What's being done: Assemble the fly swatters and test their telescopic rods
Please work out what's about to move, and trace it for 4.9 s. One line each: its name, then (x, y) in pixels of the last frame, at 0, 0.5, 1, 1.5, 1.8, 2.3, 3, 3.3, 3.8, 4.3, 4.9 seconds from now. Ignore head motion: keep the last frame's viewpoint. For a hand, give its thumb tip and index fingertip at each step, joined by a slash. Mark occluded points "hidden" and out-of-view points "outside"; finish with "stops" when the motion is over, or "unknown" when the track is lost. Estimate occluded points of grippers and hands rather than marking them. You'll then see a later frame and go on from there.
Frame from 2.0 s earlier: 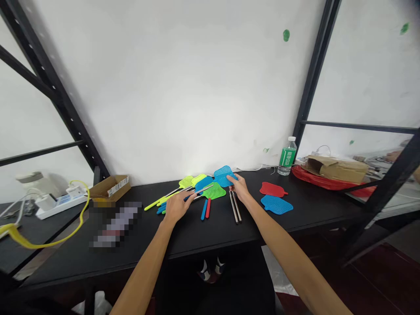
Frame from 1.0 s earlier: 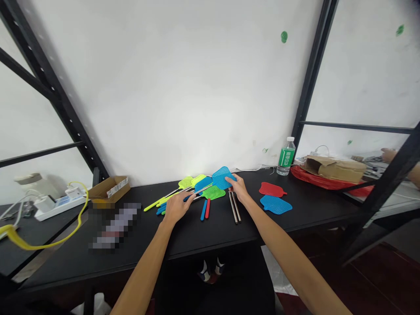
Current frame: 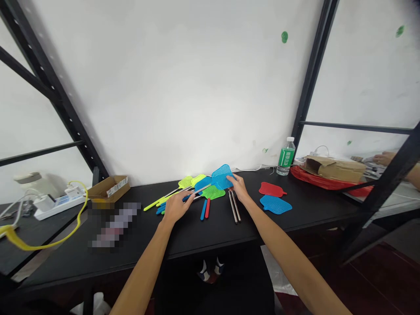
left hand: (194, 195)/(193, 193) (194, 195)/(193, 193) (193, 195)/(193, 193) (192, 196)/(193, 193) (190, 196)/(191, 192) (189, 191)/(182, 189) (179, 186)/(181, 186) (180, 187)/(181, 187) (181, 188)/(182, 187) (181, 189)/(182, 188) (185, 190)/(187, 190)

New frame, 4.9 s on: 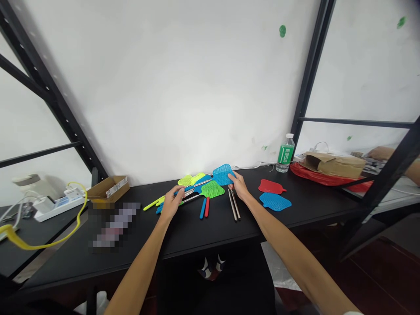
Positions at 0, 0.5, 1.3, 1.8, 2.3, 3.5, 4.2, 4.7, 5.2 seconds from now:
blue fly swatter: (214, 179) (205, 186) (207, 193) (211, 195) stops
blue handle grip: (203, 208) (203, 208) (203, 208) (204, 207) (205, 210) (196, 203) (198, 200) (200, 198) (201, 196)
metal telescopic rod: (236, 205) (236, 205) (236, 205) (236, 205) (242, 206) (224, 185) stops
left hand: (184, 189)/(186, 189) (194, 200)/(195, 194) (198, 200)/(195, 203) (207, 211)/(199, 213) (202, 214)/(204, 210) (200, 203)/(200, 202) (201, 200)/(202, 198) stops
right hand: (228, 174)/(228, 177) (217, 184)/(216, 180) (231, 185)/(231, 186) (229, 188)/(234, 189) (232, 189)/(235, 187) (236, 174)/(235, 179) stops

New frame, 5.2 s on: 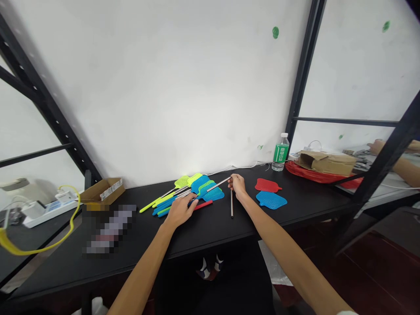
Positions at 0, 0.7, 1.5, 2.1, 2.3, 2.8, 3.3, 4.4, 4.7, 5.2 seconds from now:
blue handle grip: (198, 197) (197, 196) (195, 197) (194, 198) (194, 198) (191, 194) (190, 193) (191, 195) (192, 197) (190, 199)
metal telescopic rod: (219, 184) (218, 183) (217, 183) (216, 184) (214, 185) (211, 185) (210, 184) (211, 186) (210, 187) (207, 191)
left hand: (197, 200)/(198, 198) (197, 200)/(197, 198) (196, 200)/(196, 197) (196, 199)/(196, 196) (197, 200)/(196, 196) (190, 195)/(192, 193) (189, 194)/(190, 193) (192, 196)/(193, 193) (194, 198)/(194, 194) (195, 200)/(196, 195)
right hand: (232, 175)/(231, 177) (231, 174)/(230, 176) (230, 172)/(231, 177) (226, 174)/(229, 183) (224, 174)/(229, 184) (221, 176)/(220, 182) (220, 178)/(220, 181) (221, 178)/(227, 188) (218, 179)/(222, 189) (215, 182)/(222, 193)

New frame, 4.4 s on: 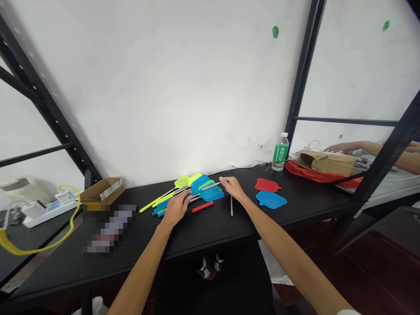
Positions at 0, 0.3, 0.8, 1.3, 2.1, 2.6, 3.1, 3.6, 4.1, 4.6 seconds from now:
metal telescopic rod: (211, 186) (209, 187) (206, 191) (205, 193) (205, 190) stops
blue swatter head: (271, 199) (271, 199) (271, 199) (271, 199) (271, 199) (263, 201) (242, 183) (223, 178) stops
right hand: (221, 177)/(227, 188) (218, 179)/(222, 189) (215, 182)/(222, 193) (213, 184)/(218, 195) (236, 181)/(238, 184) (260, 204)/(270, 190) (241, 182)/(243, 178) (224, 174)/(227, 177) (223, 177)/(227, 179) (222, 177)/(227, 178)

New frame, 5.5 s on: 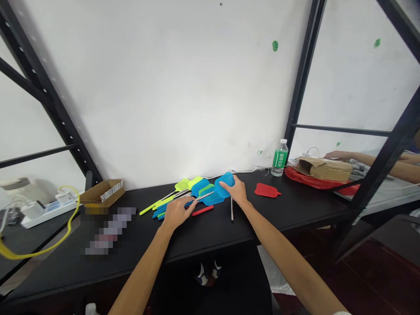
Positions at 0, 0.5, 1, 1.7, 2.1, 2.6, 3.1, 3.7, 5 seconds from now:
red handle grip: (203, 211) (203, 211) (203, 211) (203, 211) (203, 211) (203, 211) (203, 211) (203, 211) (199, 198)
metal telescopic rod: (205, 196) (206, 196) (205, 196) (204, 196) (204, 196) (203, 196) (198, 202) (200, 203) (198, 207)
metal telescopic rod: (232, 209) (232, 209) (232, 209) (232, 209) (232, 209) (232, 209) (232, 209) (232, 209) (227, 190)
blue swatter head: (224, 185) (224, 185) (223, 185) (222, 185) (222, 185) (221, 185) (215, 192) (214, 196) (216, 201)
left hand: (196, 202)/(196, 200) (195, 202)/(195, 200) (195, 202)/(195, 200) (195, 203)/(195, 200) (195, 203)/(195, 200) (194, 202)/(194, 199) (189, 208)/(193, 204) (195, 207)/(197, 206) (196, 202)/(197, 203)
right hand: (222, 182)/(228, 182) (222, 183)/(228, 182) (222, 184)/(227, 182) (220, 187)/(226, 182) (220, 187)/(226, 183) (221, 185)/(225, 178) (216, 191)/(220, 181) (214, 196)/(219, 189) (233, 180)/(232, 186)

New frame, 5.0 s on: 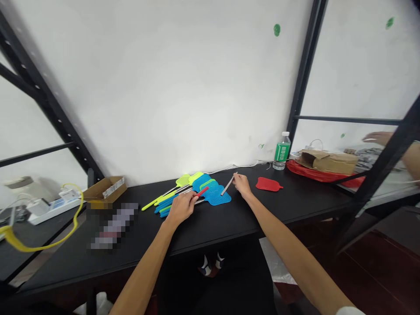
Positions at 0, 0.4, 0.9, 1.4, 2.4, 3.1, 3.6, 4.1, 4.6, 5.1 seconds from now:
metal telescopic rod: (228, 185) (223, 181) (221, 180) (220, 182) (218, 181) (216, 183) (212, 182) (212, 183) stops
left hand: (197, 196)/(198, 198) (196, 195)/(197, 195) (197, 196)/(197, 196) (197, 196)/(197, 196) (197, 197)/(196, 198) (196, 196)/(196, 197) (190, 193)/(190, 192) (191, 194)/(191, 193) (193, 194)/(192, 194) (195, 195)/(196, 191)
right hand: (235, 174)/(233, 181) (234, 172)/(232, 175) (233, 173)/(231, 176) (232, 173)/(230, 176) (232, 173)/(229, 175) (224, 176)/(221, 179) (225, 177)/(223, 177) (224, 179)/(223, 182) (223, 180)/(228, 189) (222, 179)/(224, 188)

